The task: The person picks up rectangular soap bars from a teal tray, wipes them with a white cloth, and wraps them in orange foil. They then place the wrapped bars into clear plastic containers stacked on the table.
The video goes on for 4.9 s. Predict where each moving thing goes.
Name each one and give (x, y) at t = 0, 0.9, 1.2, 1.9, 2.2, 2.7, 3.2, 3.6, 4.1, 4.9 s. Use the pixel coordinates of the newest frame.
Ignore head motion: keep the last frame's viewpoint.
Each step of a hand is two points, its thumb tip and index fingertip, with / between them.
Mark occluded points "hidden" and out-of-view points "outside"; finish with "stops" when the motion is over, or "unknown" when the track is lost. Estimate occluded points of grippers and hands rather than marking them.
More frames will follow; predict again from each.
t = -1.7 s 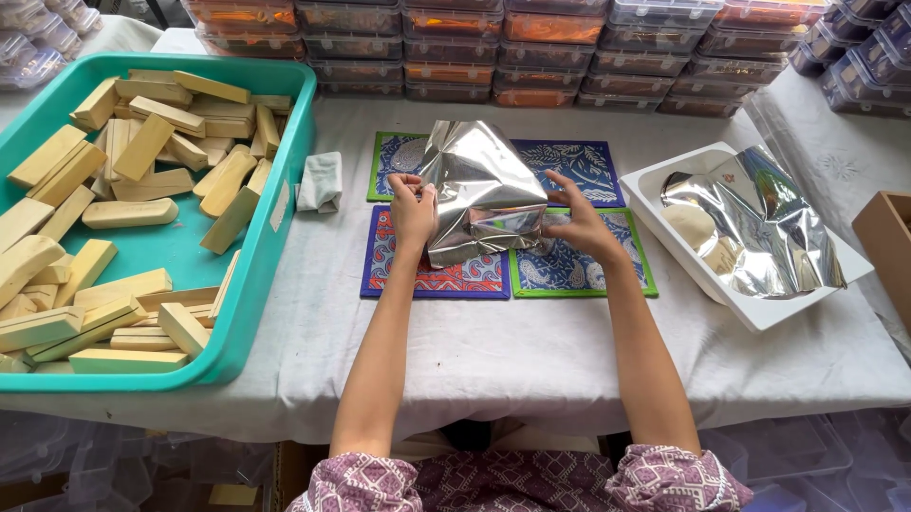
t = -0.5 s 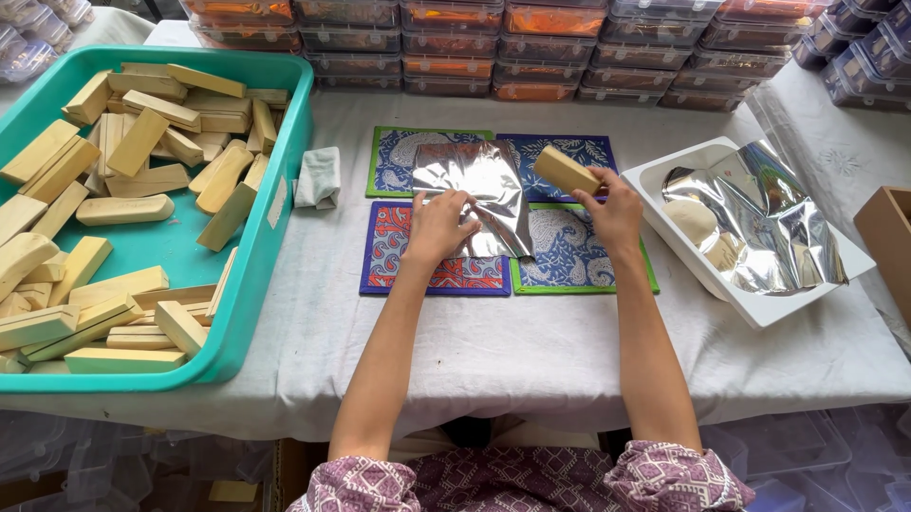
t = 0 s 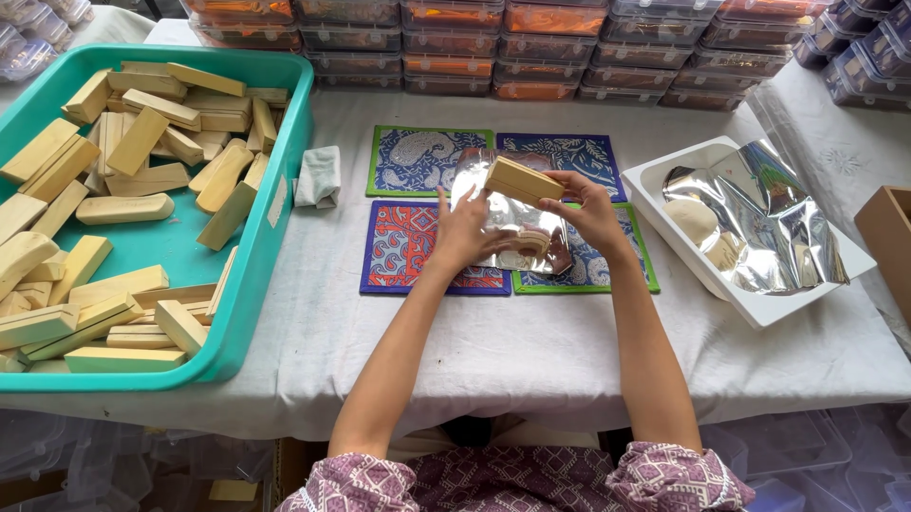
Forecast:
pale yellow soap bar: (524, 181) (515, 219) (512, 217) (515, 226) (514, 224) (516, 219) (514, 218) (516, 221) stops
orange and silver foil sheet: (512, 216) (507, 199) stops
left hand: (518, 239)/(493, 177) (491, 238)/(494, 207) (488, 235)/(493, 204) (484, 244)/(494, 214) (486, 244)/(494, 213) (490, 240)/(497, 209) (495, 238)/(495, 206) (494, 238)/(493, 205) (503, 248)/(504, 214) (509, 250)/(513, 215)
right hand: (540, 206)/(542, 176) (535, 238)/(525, 208) (535, 238)/(524, 206) (533, 235)/(531, 215) (553, 204)/(559, 190) (551, 201)/(556, 179) (526, 228)/(524, 200) (530, 238)/(524, 207) (529, 244)/(526, 220) (531, 250)/(525, 220)

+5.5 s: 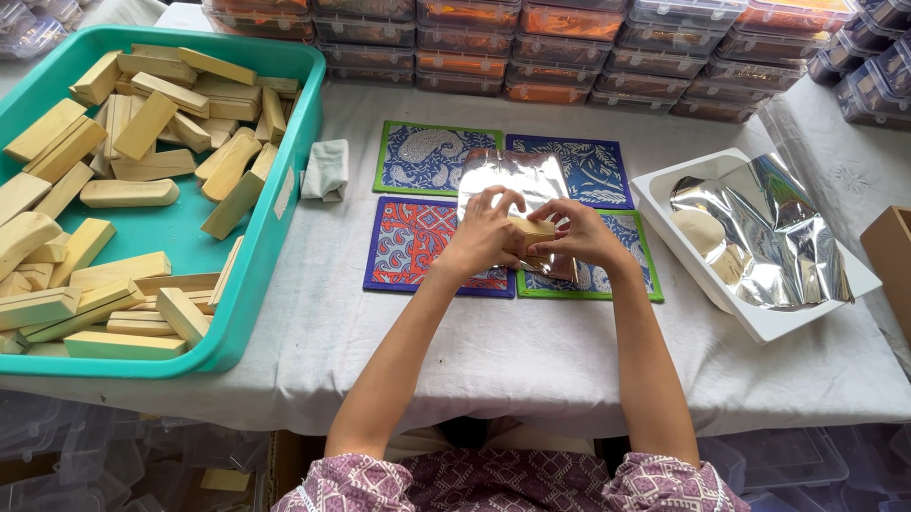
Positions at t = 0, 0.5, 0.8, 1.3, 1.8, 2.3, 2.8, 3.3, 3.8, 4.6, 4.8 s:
left hand: (515, 269)/(517, 254) (522, 248)/(518, 242) (525, 250)/(518, 233) (512, 236)/(514, 215) (521, 226)/(513, 207) (523, 242)/(522, 217) (523, 227)/(520, 208) (520, 227)/(518, 201) (515, 219)/(506, 186) (511, 241)/(511, 204) (506, 240)/(509, 204)
right hand: (535, 252)/(533, 223) (531, 252)/(531, 220) (534, 259)/(532, 215) (535, 242)/(531, 218) (539, 233)/(540, 222) (537, 232)/(538, 219) (529, 232)/(534, 205) (534, 232)/(534, 210) (525, 214)/(529, 196) (524, 226)/(525, 200) (522, 239)/(519, 211)

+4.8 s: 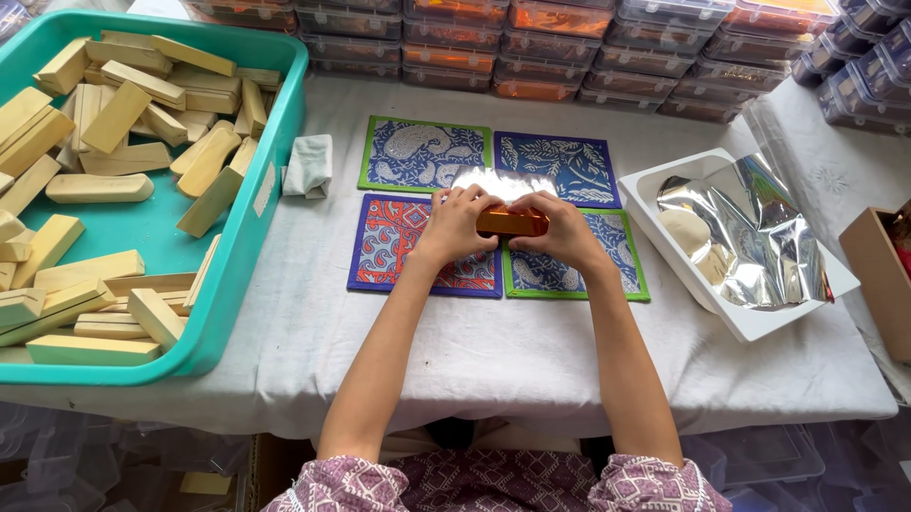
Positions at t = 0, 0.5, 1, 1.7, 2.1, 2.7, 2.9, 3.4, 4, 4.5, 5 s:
orange and silver foil sheet: (508, 208) (505, 209) (507, 212) (504, 213) (504, 219) (509, 219) (511, 218) (511, 217) (507, 215) (515, 195) (541, 158)
left hand: (496, 240)/(499, 204) (494, 234)/(490, 205) (497, 236)/(487, 212) (492, 238)/(477, 209) (495, 236)/(472, 199) (503, 240)/(490, 208) (501, 239)/(490, 211) (497, 217)/(491, 206) (492, 236)/(488, 198) (495, 218)/(479, 193) (518, 195)/(512, 191)
right hand: (511, 240)/(509, 212) (515, 239)/(509, 207) (516, 239)/(512, 213) (517, 228)/(525, 208) (517, 225)/(523, 211) (517, 220)/(528, 209) (519, 219)/(526, 205) (518, 241)/(522, 206) (521, 229)/(526, 205) (532, 214)/(566, 163) (545, 185)/(535, 175)

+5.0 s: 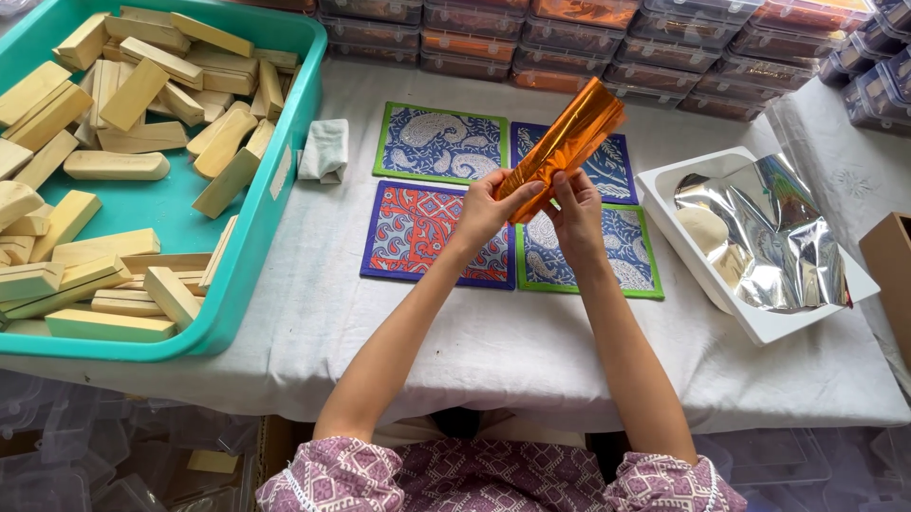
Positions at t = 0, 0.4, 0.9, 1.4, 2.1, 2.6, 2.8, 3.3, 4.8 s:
orange and silver foil sheet: (561, 149) (567, 147) (526, 172) (517, 184) (543, 192) (544, 210) (550, 192) (546, 194) (548, 167)
left hand: (536, 186)/(529, 182) (546, 195)/(551, 181) (542, 222)/(519, 185) (516, 171)/(504, 152) (535, 205)/(547, 183) (523, 202)/(539, 186) (521, 207)/(526, 174) (523, 221)/(523, 181) (536, 208)/(515, 172)
right hand: (564, 177)/(553, 167) (578, 175)/(554, 151) (555, 185)/(550, 183) (541, 197)/(544, 189) (557, 192)/(559, 190) (559, 193)/(554, 198) (596, 166)/(577, 165) (580, 169)/(577, 164) (545, 185)/(530, 181)

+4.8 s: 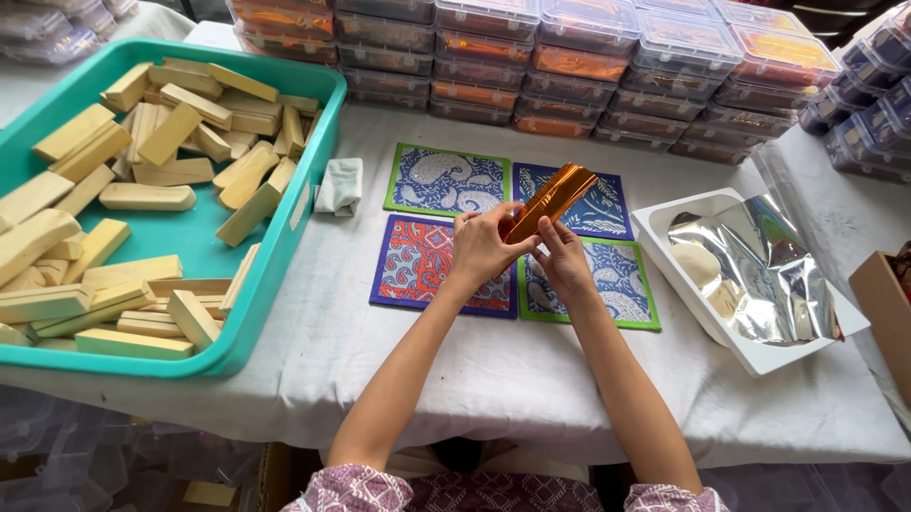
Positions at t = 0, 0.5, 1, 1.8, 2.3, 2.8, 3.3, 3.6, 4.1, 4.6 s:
orange and silver foil sheet: (549, 203) (557, 209) (550, 201) (538, 187) (538, 183) (537, 187) (539, 189) (539, 191) (534, 204) (536, 205)
left hand: (538, 240)/(519, 207) (522, 231)/(518, 213) (482, 217)/(486, 194) (524, 222)/(507, 167) (526, 221)/(503, 188) (523, 222)/(497, 187) (528, 229)/(499, 187) (522, 209)/(502, 185) (519, 211)/(520, 208) (519, 208)/(519, 207)
right hand: (547, 220)/(532, 216) (565, 215)/(550, 212) (558, 209)/(545, 209) (535, 208)/(523, 205) (529, 204)/(517, 201) (533, 200)/(519, 198) (536, 204)/(522, 201) (539, 206)/(524, 202) (546, 207)/(525, 202) (546, 207)/(526, 202)

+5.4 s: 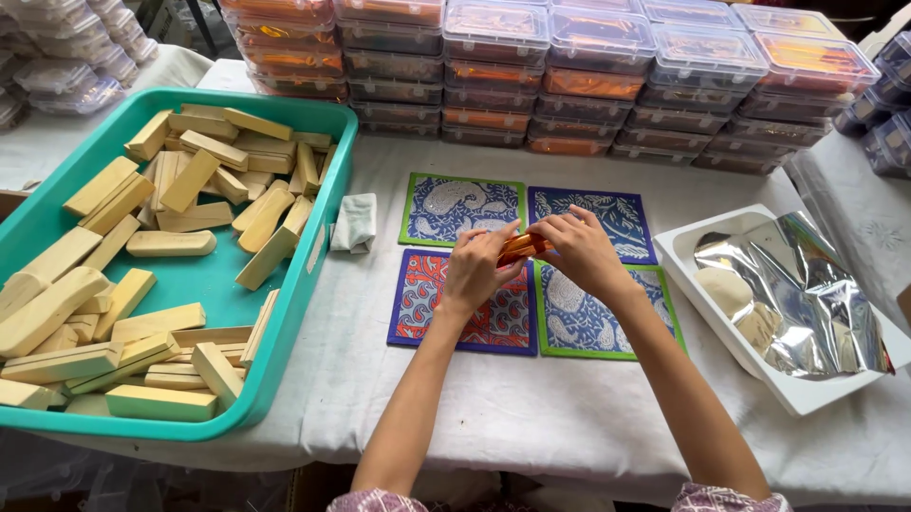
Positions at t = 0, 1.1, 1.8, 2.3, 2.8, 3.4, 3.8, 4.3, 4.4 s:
orange and silver foil sheet: (522, 247) (518, 157) (521, 139) (513, 140) (519, 152) stops
white cloth: (354, 223) (354, 223) (354, 223) (354, 223) (354, 223) (354, 223) (366, 214) (530, 230) (535, 233)
left hand: (525, 260)/(518, 221) (515, 171)/(514, 150) (504, 138)/(483, 124) (493, 136)/(470, 132) (459, 117)/(449, 124) (463, 125)/(450, 122) (396, 182)/(394, 177) (520, 211)/(516, 187) (525, 217)/(522, 194)
right hand: (535, 252)/(533, 227) (534, 172)/(538, 146) (531, 152)/(560, 125) (522, 153)/(564, 126) (580, 126)/(596, 134) (665, 107)/(683, 90) (587, 157)/(607, 136) (541, 221)/(548, 202) (540, 225)/(549, 200)

